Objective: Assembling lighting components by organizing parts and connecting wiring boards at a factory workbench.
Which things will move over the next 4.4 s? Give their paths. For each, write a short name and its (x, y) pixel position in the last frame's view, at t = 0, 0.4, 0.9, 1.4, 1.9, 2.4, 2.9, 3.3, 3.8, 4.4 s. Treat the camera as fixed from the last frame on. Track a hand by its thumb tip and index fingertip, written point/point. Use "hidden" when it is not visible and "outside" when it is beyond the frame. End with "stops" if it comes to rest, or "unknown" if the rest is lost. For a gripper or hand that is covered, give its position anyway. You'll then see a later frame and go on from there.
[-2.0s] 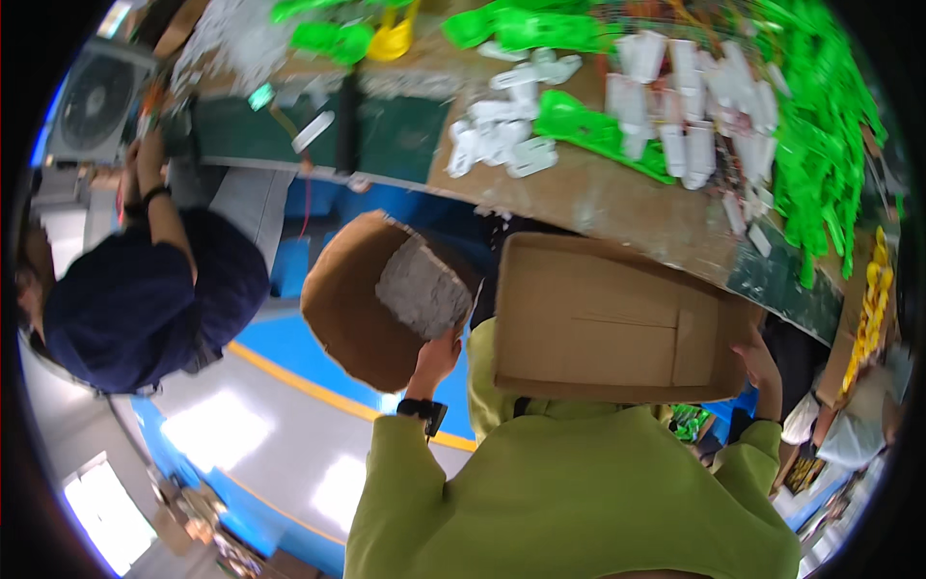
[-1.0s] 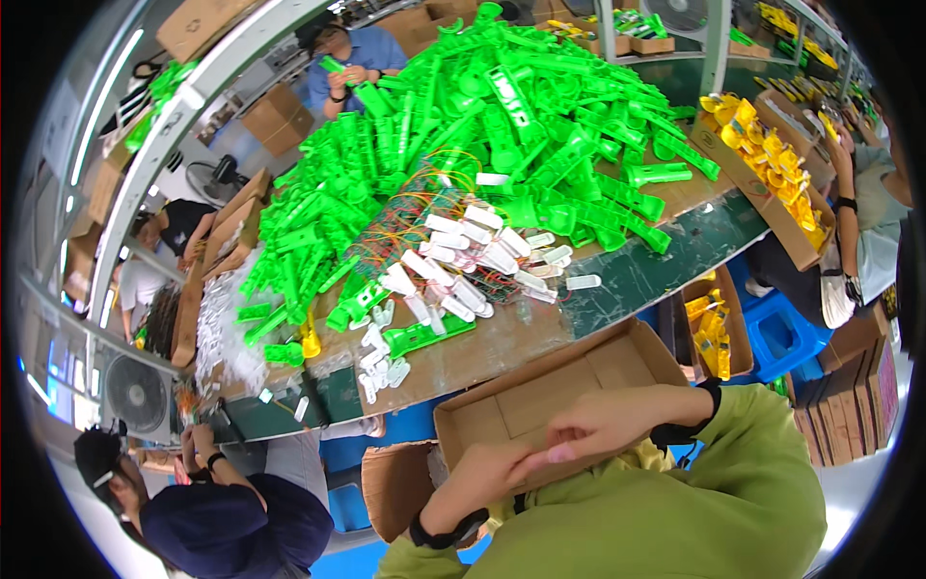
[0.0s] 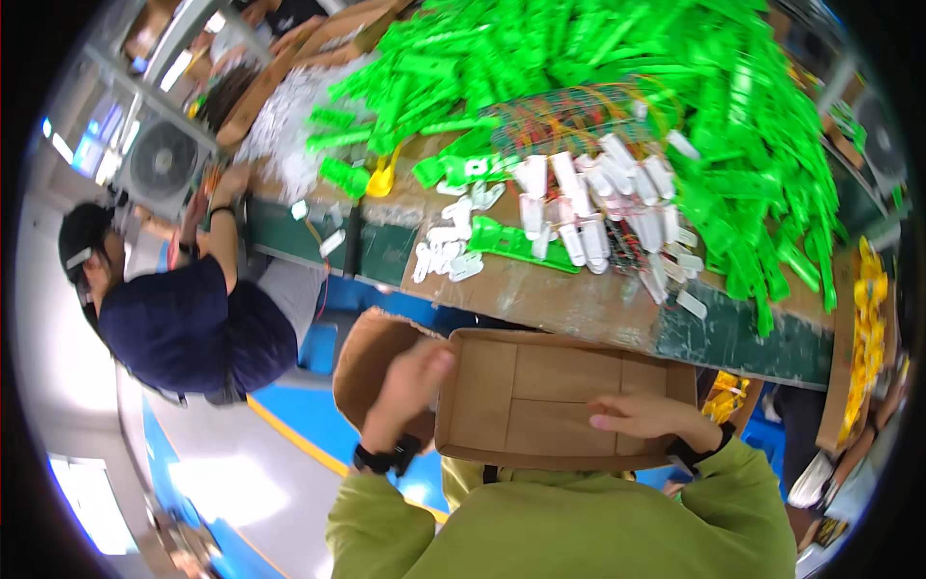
shallow cardboard tray: (564, 401) (552, 412) (554, 407) (559, 399) (523, 402) (570, 412) (549, 415) (428, 378) (748, 265) (813, 338)
left hand: (447, 364)/(447, 352) (410, 393)/(401, 399) (432, 388)/(419, 391) (435, 381)/(434, 389) (328, 364)/(356, 351) (456, 400)/(458, 380) (374, 405)/(374, 374) (336, 406)/(345, 391) (362, 375)/(395, 353) (432, 344)/(458, 332)
right hand: (592, 427)/(594, 415) (603, 438)/(603, 415) (593, 434)/(605, 417) (587, 433)/(604, 428) (591, 381)/(596, 383) (677, 416)/(678, 405) (697, 447)/(676, 403) (535, 413)/(555, 319) (807, 435)/(798, 402) (800, 443)/(792, 411)

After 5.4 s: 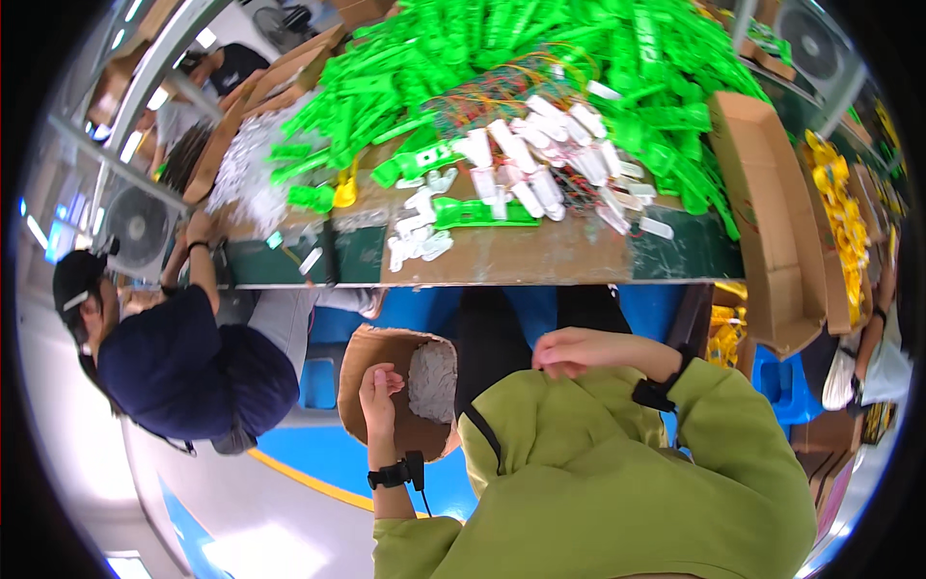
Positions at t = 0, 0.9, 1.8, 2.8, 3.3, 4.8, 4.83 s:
left hand: (378, 370)/(392, 368) (423, 387)/(434, 398) (428, 393)/(433, 407) (480, 389)/(468, 400) (432, 385)/(423, 391) (469, 373)/(449, 383) (472, 373)/(452, 383)
right hand: (542, 357)/(541, 372) (406, 369)/(410, 377) (404, 389)/(409, 394) (380, 354)/(383, 366) stops

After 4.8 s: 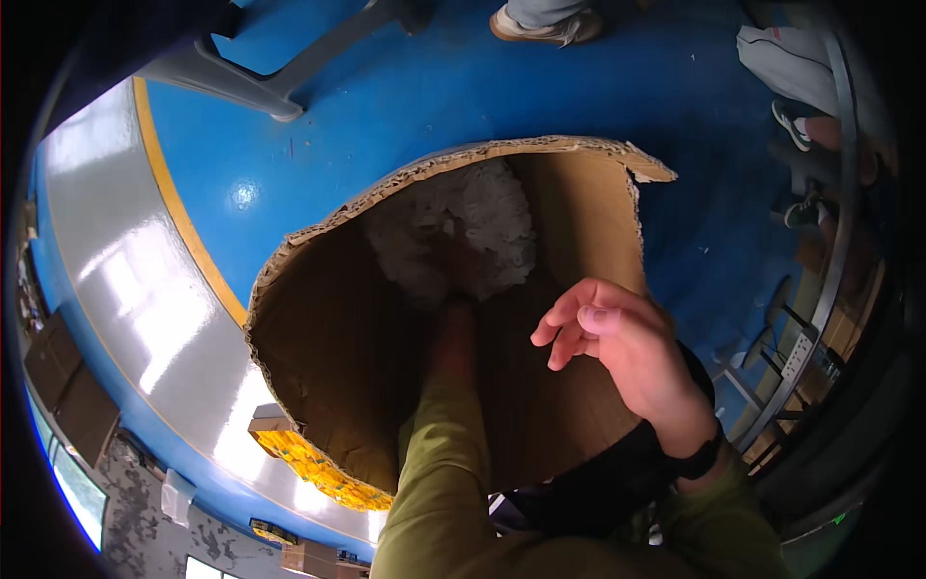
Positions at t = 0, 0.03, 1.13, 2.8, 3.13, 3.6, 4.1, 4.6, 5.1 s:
handful of white plastic covers: (460, 246) (460, 249) (454, 308) hidden hidden hidden hidden hidden hidden
left hand: (489, 247)/(454, 217) (490, 250)/(456, 221) (464, 281)/(466, 269) unknown

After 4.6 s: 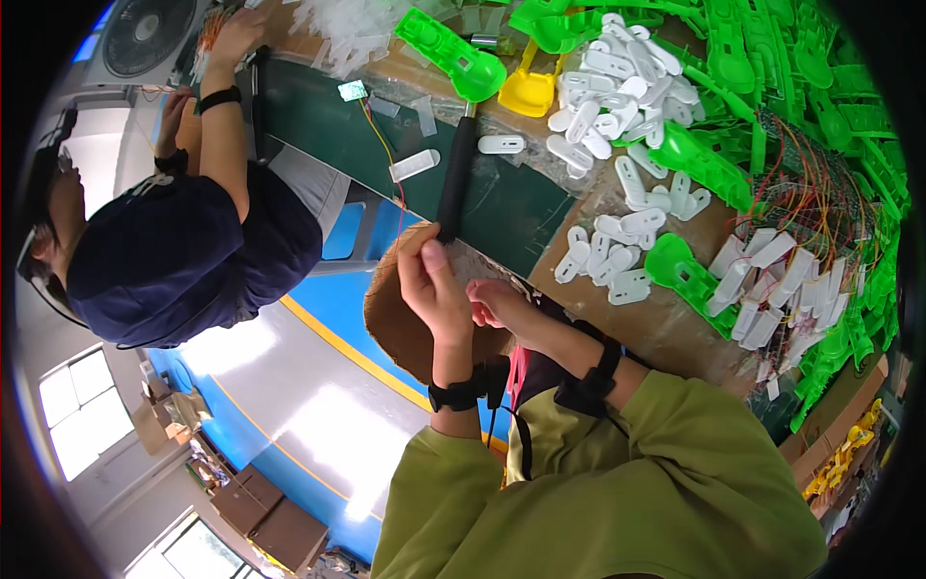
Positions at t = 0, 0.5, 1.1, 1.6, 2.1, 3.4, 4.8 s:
deep torn cardboard box: (420, 311) (420, 311) (420, 311) (420, 311) (420, 311) (420, 311) (474, 302)
handful of translucent white plastic covers: hidden hidden hidden hidden hidden (497, 289) (519, 288)
left hand: (424, 244)/(432, 231) (459, 291)/(459, 292) (495, 296)/(489, 300) (514, 300)/(498, 301) (496, 287)/(475, 283) (484, 277)/(465, 276) (509, 269)/(494, 263)
right hand: (470, 293)/(464, 308) (448, 295)/(452, 298) (485, 311)/(489, 307) (509, 298)/(520, 289) (515, 279)/(523, 273) (521, 278)/(531, 262) (524, 267)/(540, 255)

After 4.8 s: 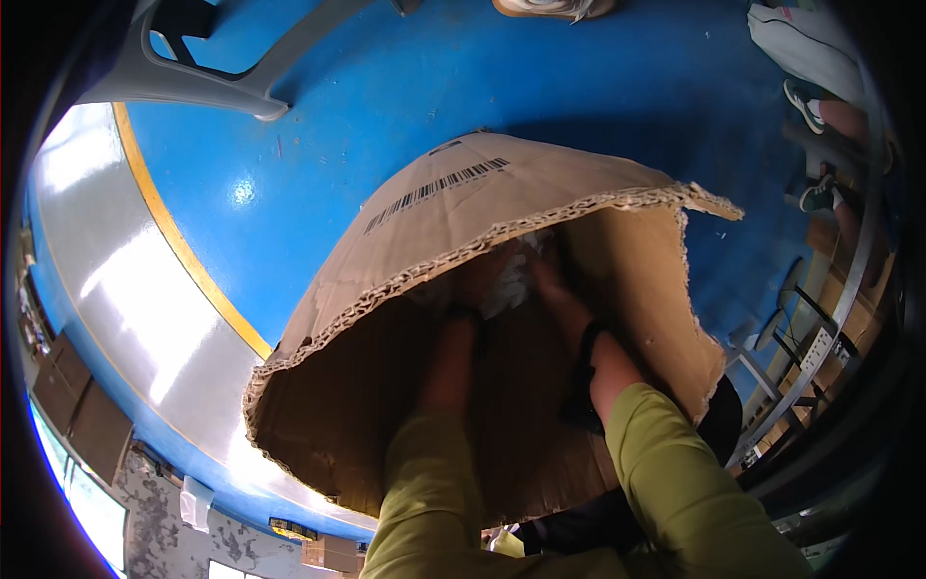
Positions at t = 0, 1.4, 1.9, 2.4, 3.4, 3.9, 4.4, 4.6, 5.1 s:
deep torn cardboard box: (489, 326) (550, 492) stops
handful of translucent white plastic covers: (506, 275) (477, 315) (484, 376) hidden hidden hidden hidden hidden hidden
left hand: (516, 246)/(489, 214) (467, 309)/(463, 264) (461, 406)/(440, 322) unknown
right hand: (522, 242)/(542, 231) (487, 277)/(500, 233) (490, 379)/(504, 298) unknown

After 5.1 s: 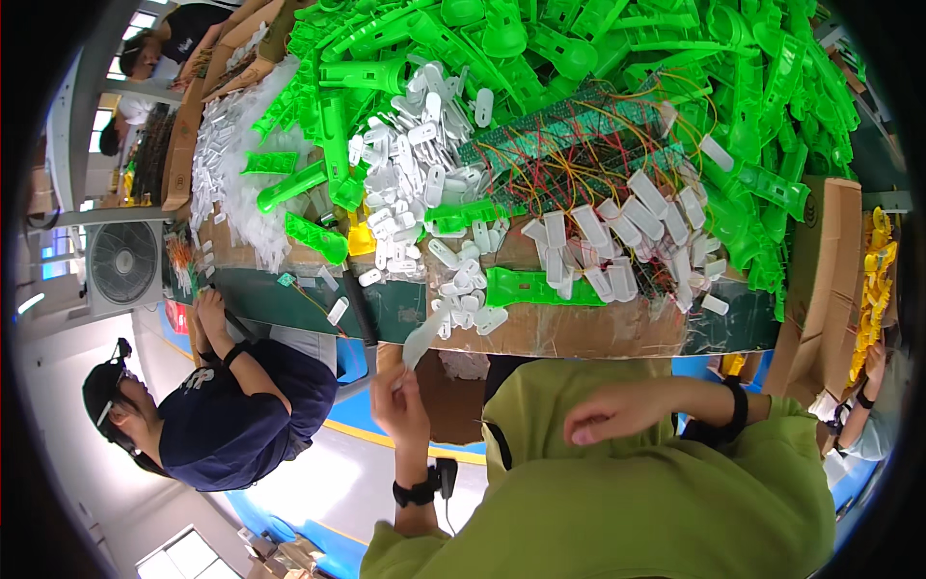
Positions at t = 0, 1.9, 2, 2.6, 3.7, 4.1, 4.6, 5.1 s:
shallow cardboard tray: (817, 287) (667, 422) (663, 414) (639, 385) (630, 379) (607, 411) (602, 408) (604, 417)
deep torn cardboard box: (446, 394) (446, 394) (446, 394) (435, 389) (441, 386) (440, 425) stops
left hand: (412, 373)/(404, 365) (471, 369)/(473, 367) (471, 370)/(474, 368) (503, 411)/(506, 414) (466, 365)/(467, 361) (484, 385)/(477, 363) (469, 377)/(464, 356) (444, 169)/(431, 129)
right hand: (581, 436)/(576, 438) (753, 433)/(748, 428) (749, 424)/(744, 419) (723, 352)/(718, 345) (719, 374)/(705, 366) (706, 370)/(690, 350) (719, 370)/(699, 350) (782, 379)/(766, 360)

